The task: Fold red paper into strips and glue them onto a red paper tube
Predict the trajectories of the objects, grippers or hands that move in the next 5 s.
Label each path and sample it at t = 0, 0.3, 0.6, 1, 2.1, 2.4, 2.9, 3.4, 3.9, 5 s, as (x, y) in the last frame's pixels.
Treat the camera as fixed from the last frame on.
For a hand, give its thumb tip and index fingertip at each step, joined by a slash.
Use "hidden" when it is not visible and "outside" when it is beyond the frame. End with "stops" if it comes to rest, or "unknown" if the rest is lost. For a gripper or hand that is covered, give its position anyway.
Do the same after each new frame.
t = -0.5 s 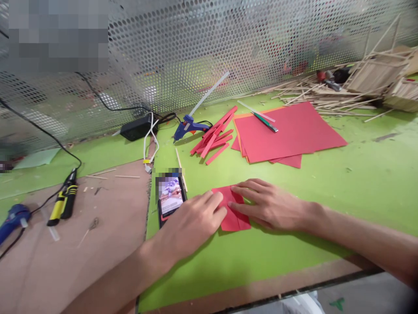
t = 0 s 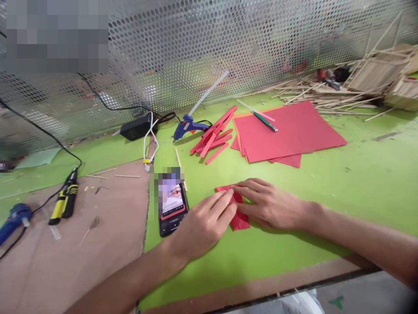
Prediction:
left hand: (228, 211)/(235, 204) (228, 211)/(232, 204) (227, 216)/(231, 207) (232, 216)/(235, 200) (232, 217)/(235, 199) (231, 217)/(235, 200) (230, 216)/(235, 201) (235, 216)/(235, 202) (235, 219)/(234, 202) (227, 217)/(230, 203)
right hand: (242, 214)/(236, 207) (243, 214)/(236, 206) (243, 211)/(236, 205) (242, 210)/(233, 203) (243, 210)/(230, 200) (243, 210)/(232, 201) (237, 205)/(235, 201) (234, 208)/(236, 203) (235, 209)/(233, 202) (236, 210)/(233, 204)

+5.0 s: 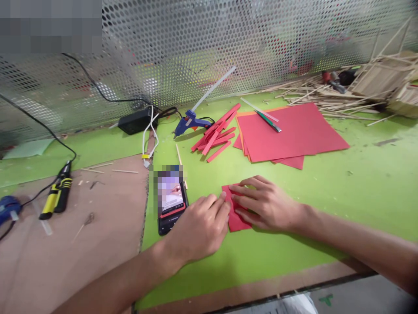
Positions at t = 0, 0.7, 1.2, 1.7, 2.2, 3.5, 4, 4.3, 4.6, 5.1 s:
left hand: (228, 217)/(231, 202) (222, 227)/(232, 217) (223, 230)/(232, 217) (227, 234)/(233, 224) (223, 227)/(230, 210) (227, 218)/(235, 202) (230, 220)/(237, 201) (236, 220)/(236, 203) (243, 226)/(238, 203) (242, 226)/(239, 200)
right hand: (238, 209)/(234, 204) (239, 210)/(234, 203) (238, 210)/(234, 202) (238, 211)/(234, 203) (238, 209)/(234, 203) (241, 207)/(235, 202) (247, 207)/(245, 205) (248, 208)/(241, 204) (244, 209)/(238, 204) (244, 208)/(240, 201)

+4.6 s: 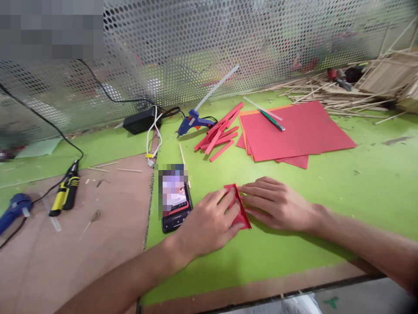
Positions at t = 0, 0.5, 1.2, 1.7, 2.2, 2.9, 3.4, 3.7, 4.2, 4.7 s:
left hand: (245, 225)/(241, 202) (245, 225)/(242, 199) (241, 218)/(240, 200) (242, 219)/(237, 200) (238, 213)/(240, 196) (235, 210)/(236, 196) stops
right hand: (247, 208)/(241, 203) (247, 207)/(242, 200) (245, 209)/(241, 204) (244, 209)/(238, 202) (249, 219)/(248, 219) (247, 230)/(245, 225) (247, 235)/(242, 227) (251, 236)/(244, 229) (245, 217)/(243, 217) (243, 222)/(241, 217)

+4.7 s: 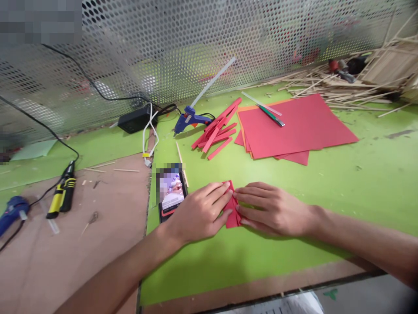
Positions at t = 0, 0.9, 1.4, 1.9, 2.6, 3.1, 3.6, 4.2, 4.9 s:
left hand: (232, 209)/(235, 192) (241, 228)/(234, 192) (238, 227)/(235, 192) (233, 216)/(235, 192) (232, 213)/(234, 199) (232, 213)/(234, 196) (232, 212)/(234, 197) (230, 209)/(237, 194) (238, 220)/(235, 194)
right hand: (242, 220)/(241, 215) (255, 234)/(240, 220) (255, 234)/(239, 220) (255, 234)/(239, 221) (238, 217)/(233, 203) (237, 215)/(236, 205) (245, 233)/(240, 222) stops

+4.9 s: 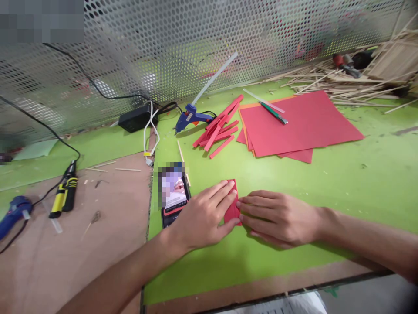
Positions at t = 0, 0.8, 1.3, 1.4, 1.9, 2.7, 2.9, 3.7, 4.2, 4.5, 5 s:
left hand: (241, 219)/(238, 193) (238, 220)/(236, 194) (239, 221)/(237, 195) (239, 221)/(237, 195) (237, 219)/(236, 201) (237, 219)/(235, 203) (237, 219)/(236, 202) (231, 213)/(234, 201) (233, 212)/(236, 199) (222, 201)/(228, 197) (223, 210)/(228, 202)
right hand: (250, 233)/(242, 223) (249, 234)/(242, 225) (245, 220)/(238, 212) (244, 220)/(238, 212) (242, 209)/(232, 196) (243, 205)/(233, 187) (243, 206)/(233, 186) (255, 251)/(243, 237) (250, 235)/(237, 222) (245, 229)/(235, 217) (246, 233)/(240, 225)

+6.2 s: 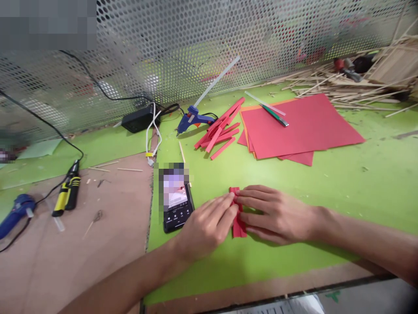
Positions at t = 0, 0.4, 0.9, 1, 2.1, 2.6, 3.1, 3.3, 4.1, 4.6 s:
right hand: (247, 229)/(242, 222) (247, 225)/(241, 218) (248, 224)/(240, 216) (249, 223)/(241, 216) (251, 220)/(244, 214) (250, 221)/(244, 215) (250, 220)/(243, 213) (251, 220)/(242, 212) (251, 212)/(239, 207) (251, 209)/(237, 204)

